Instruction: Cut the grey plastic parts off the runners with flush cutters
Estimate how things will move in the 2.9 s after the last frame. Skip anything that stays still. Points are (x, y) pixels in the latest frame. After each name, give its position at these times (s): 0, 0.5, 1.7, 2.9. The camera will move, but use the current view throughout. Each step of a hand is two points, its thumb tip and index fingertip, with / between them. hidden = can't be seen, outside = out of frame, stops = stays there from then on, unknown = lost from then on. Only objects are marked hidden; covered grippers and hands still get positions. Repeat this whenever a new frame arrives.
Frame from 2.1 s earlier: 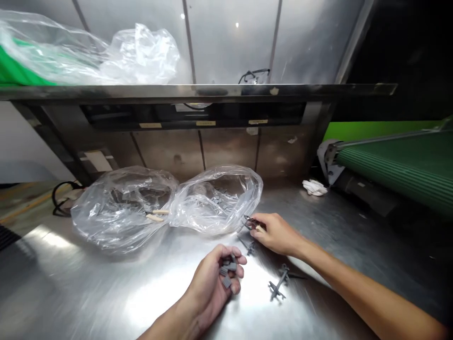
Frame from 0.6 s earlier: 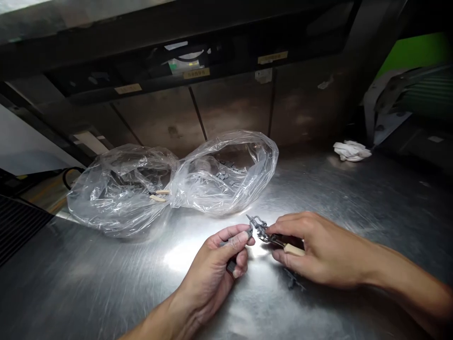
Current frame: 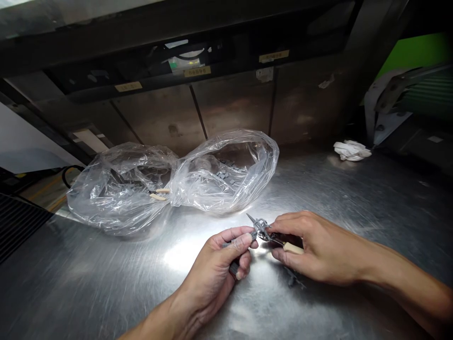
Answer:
flush cutters with beige handles: (281, 243) (281, 245) (286, 239) (300, 218)
handful of small grey plastic parts: (234, 264) (236, 265) (237, 264) (230, 254)
grey plastic runner: (259, 227) (260, 228) (266, 225) (284, 221)
left hand: (254, 237)/(255, 233) (257, 238)/(258, 239) (255, 237)/(256, 234) (239, 233)/(244, 238)
right hand: (281, 253)/(277, 256) (283, 252)/(280, 257) (287, 245)/(293, 252) (313, 230)/(282, 210)

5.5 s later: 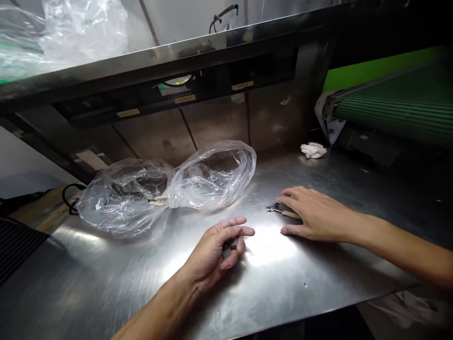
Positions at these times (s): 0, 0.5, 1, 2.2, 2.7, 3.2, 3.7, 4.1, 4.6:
flush cutters with beige handles: (285, 210) (276, 204) (271, 201) (259, 219) (259, 220) (259, 221) (259, 221) (259, 221) (261, 215)
left hand: (241, 228)/(245, 222) (234, 219)/(242, 217) (236, 220)/(237, 216) (242, 221)/(245, 221) (242, 220)/(244, 220) (242, 220)/(244, 219) (242, 220)/(245, 220) (242, 221)/(246, 221) (236, 220)/(240, 216)
right hand: (282, 224)/(277, 203) (277, 215)/(277, 197) (274, 208)/(274, 203) (263, 225)/(255, 215) (263, 226)/(255, 217) (263, 226)/(256, 221) (264, 227)/(259, 225) (264, 228)/(259, 226) (264, 220)/(259, 215)

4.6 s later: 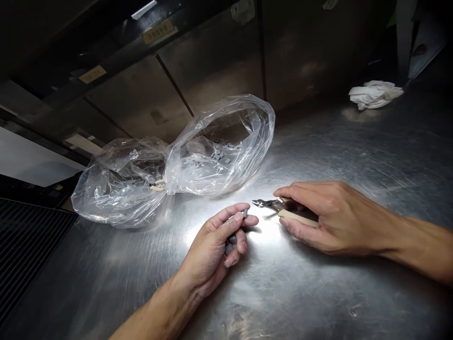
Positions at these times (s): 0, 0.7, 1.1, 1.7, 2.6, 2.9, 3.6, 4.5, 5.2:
flush cutters with beige handles: (281, 209) (280, 214) (279, 215) (279, 216) (280, 217) (279, 218) (280, 219) (284, 218) (282, 223)
handful of small grey plastic parts: (231, 243) (232, 242) (232, 243) (231, 245) (232, 246) (233, 246) (233, 245) (236, 237) (241, 226)
left hand: (244, 213)/(249, 207) (244, 213)/(250, 211) (245, 215)/(251, 209) (247, 216)/(253, 213) (251, 217)/(254, 216) (251, 219)/(255, 215) (254, 219)/(254, 214) (250, 217)/(252, 216) (250, 222)/(244, 213)
right hand: (286, 215)/(277, 205) (287, 219)/(277, 207) (286, 221)/(275, 206) (286, 223)/(274, 206) (287, 222)/(275, 210) (287, 224)/(273, 211) (289, 225)/(276, 215) (292, 225)/(281, 216) (293, 232)/(277, 219)

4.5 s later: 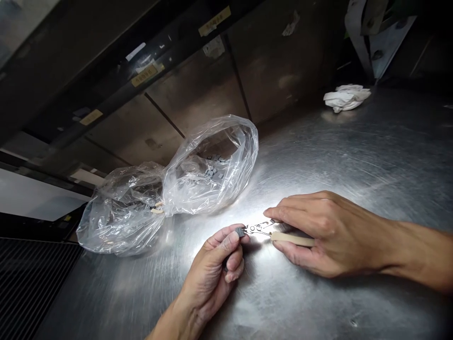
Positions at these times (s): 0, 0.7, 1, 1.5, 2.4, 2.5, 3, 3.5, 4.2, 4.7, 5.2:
handful of small grey plastic parts: (229, 255) (234, 243) stops
left hand: (241, 234)/(244, 231) (241, 239)/(237, 230) stops
right hand: (281, 238)/(271, 229) (283, 244)/(267, 233) (281, 245)/(274, 239) (283, 247)/(283, 245) (285, 243)/(266, 229) (284, 244)/(269, 235) (283, 244)/(269, 234) (281, 243)/(266, 231) (282, 244)/(269, 236) stops

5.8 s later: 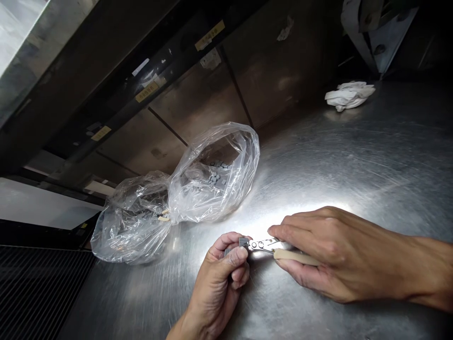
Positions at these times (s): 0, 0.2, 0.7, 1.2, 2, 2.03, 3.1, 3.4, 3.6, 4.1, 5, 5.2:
flush cutters with beige handles: (276, 247) (276, 242) (278, 234) (278, 239) (279, 239) (279, 239) (281, 244) (280, 245) (280, 246) (281, 250) (280, 256) (281, 257)
handful of small grey plastic parts: (235, 254) (235, 254) (236, 253) (237, 253) (239, 267) (239, 267) (241, 271) (241, 271) (240, 272) (241, 276) (240, 282) (240, 283)
left hand: (247, 249)/(240, 240) (247, 249)/(241, 240) (245, 246)/(242, 241) (245, 245)/(243, 238) (242, 238)/(254, 262) (242, 238)/(254, 262) (244, 246)/(255, 262) (246, 247)/(256, 265) (244, 248)/(254, 270) (244, 253)/(252, 278) (245, 260)/(250, 288) (245, 259)/(250, 288)
right hand: (286, 254)/(280, 251) (285, 248)/(281, 247) (287, 242)/(274, 230) (287, 250)/(278, 240) (289, 249)/(269, 233) (289, 249)/(269, 233) (293, 255)/(275, 240) (292, 254)/(269, 235) (291, 255)/(271, 239) (291, 259)/(272, 244) (289, 264)/(272, 251) (290, 265)/(273, 251)

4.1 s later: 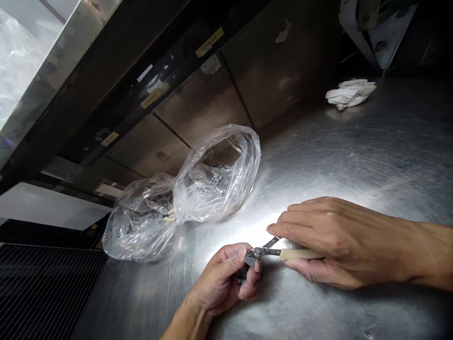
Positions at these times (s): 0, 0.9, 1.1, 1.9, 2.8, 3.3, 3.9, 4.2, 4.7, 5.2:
flush cutters with beige handles: (281, 247) (281, 253) (281, 254) (280, 205) (285, 212) (286, 212) (287, 213) (287, 213) (287, 220) (286, 222)
handful of small grey plastic parts: (243, 272) (242, 278) (242, 279) (225, 258) (249, 259) (251, 259) (249, 257) (249, 256) (250, 258) (250, 261)
left hand: (246, 250)/(253, 274) (246, 257)/(251, 284) (246, 256)/(252, 284) (232, 229)/(234, 243) (265, 238)/(272, 227) (262, 229)/(268, 231) (260, 228)/(267, 223) (260, 226)/(265, 226) (254, 224)/(263, 221) (256, 223)/(266, 224)
right hand: (291, 256)/(272, 242) (289, 260)/(272, 248) (289, 261)/(273, 249) (288, 210)/(275, 201) (291, 219)/(279, 207) (291, 218)/(280, 206) (293, 221)/(281, 206) (294, 220)/(281, 206) (294, 227)/(279, 211) (294, 229)/(281, 216)

